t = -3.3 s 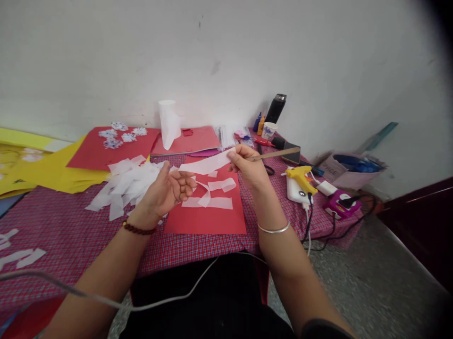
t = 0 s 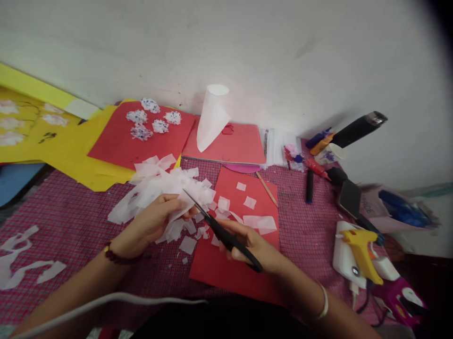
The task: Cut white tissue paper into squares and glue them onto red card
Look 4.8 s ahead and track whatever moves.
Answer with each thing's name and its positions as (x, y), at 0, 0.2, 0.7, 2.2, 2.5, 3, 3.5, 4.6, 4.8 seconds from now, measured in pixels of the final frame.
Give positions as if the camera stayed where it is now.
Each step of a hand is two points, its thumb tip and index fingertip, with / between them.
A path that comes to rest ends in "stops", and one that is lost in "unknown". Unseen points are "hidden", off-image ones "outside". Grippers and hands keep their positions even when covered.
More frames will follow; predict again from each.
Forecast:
black-handled scissors: (221, 232) (221, 231) (229, 219) (239, 208) (237, 207) stops
white tissue paper strip: (181, 206) (182, 207) (198, 190) (208, 176) (208, 177) (202, 177) (198, 168) (204, 176) (202, 176)
left hand: (189, 208)/(191, 215) (190, 207)/(195, 214) (204, 194)/(206, 202) (208, 181)/(197, 183) (208, 182)/(199, 183) (200, 181)/(197, 182) (202, 170)/(194, 172) (204, 181)/(200, 182) (201, 180)/(195, 182)
right hand: (226, 259)/(210, 223) (226, 254)/(211, 221) (234, 235)/(219, 210) (246, 223)/(227, 203) (242, 220)/(227, 202) (241, 215)/(227, 203) (245, 219)/(229, 214) (236, 215)/(225, 206) (238, 215)/(225, 204)

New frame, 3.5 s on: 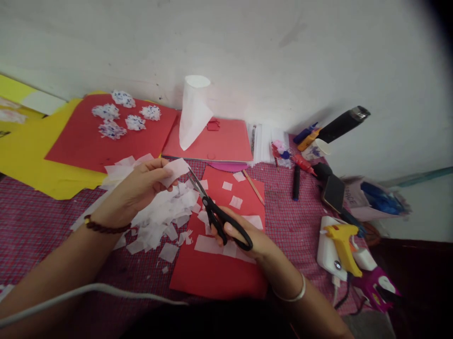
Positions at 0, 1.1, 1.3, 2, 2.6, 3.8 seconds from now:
black-handled scissors: (218, 212) (216, 210) (216, 209) (212, 222) (231, 206) (304, 218)
white tissue paper strip: (175, 170) (183, 178) (180, 179) (184, 185) (176, 173) (217, 213)
left hand: (178, 173)/(169, 175) (183, 184)/(179, 185) (179, 183)/(172, 186) (184, 186)/(177, 192) (176, 174)/(180, 165) (225, 216)/(226, 216)
right hand: (224, 226)/(210, 219) (216, 221)/(207, 210) (218, 221)/(207, 208) (204, 236)/(201, 213) (255, 215)/(219, 218) (318, 229)/(283, 212)

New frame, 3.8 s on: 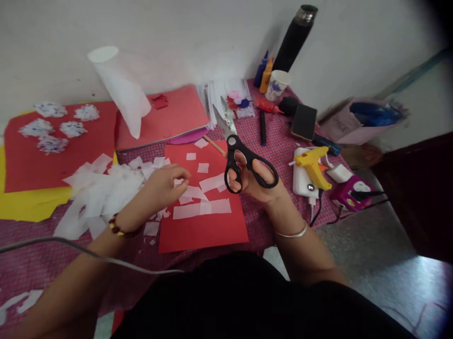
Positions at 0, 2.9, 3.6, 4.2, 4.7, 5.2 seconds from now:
black-handled scissors: (239, 153) (191, 187) stops
black smartphone: (304, 121) (255, 126) (259, 142) (260, 145) (256, 136) (256, 135)
white tissue paper strip: (178, 183) (141, 195) stops
left hand: (186, 183)/(190, 183) (147, 178)/(145, 182) (150, 180)/(145, 180) (153, 182)/(148, 180) (153, 181)/(147, 180) (148, 180)/(145, 185)
right hand: (253, 158)/(228, 157) (247, 145)/(257, 115) (267, 143)/(274, 126) (251, 124)/(246, 115) (251, 147)/(265, 128) (250, 147)/(267, 129)

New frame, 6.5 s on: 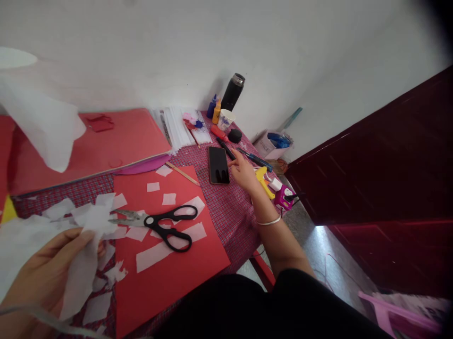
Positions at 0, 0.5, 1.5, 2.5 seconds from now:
right hand: (232, 167)/(231, 149) (212, 173)/(222, 153) (212, 169)/(226, 152) (213, 169)/(225, 154)

